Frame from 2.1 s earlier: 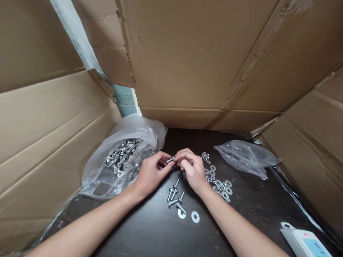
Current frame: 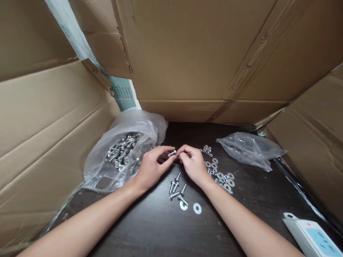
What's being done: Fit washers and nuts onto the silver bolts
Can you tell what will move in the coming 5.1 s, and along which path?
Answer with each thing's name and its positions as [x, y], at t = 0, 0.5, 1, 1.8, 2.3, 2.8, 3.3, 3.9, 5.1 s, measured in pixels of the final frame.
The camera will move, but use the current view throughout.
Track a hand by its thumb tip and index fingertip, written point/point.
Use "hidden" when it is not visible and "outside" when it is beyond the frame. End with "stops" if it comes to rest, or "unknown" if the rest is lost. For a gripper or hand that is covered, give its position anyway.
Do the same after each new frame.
right hand: [180, 154]/[176, 157] [180, 154]/[176, 157] [180, 153]/[175, 156] [175, 151]/[172, 154] [176, 149]/[175, 152] [177, 153]/[174, 153] [175, 151]/[172, 153] [172, 152]/[170, 156] [174, 150]/[174, 156]

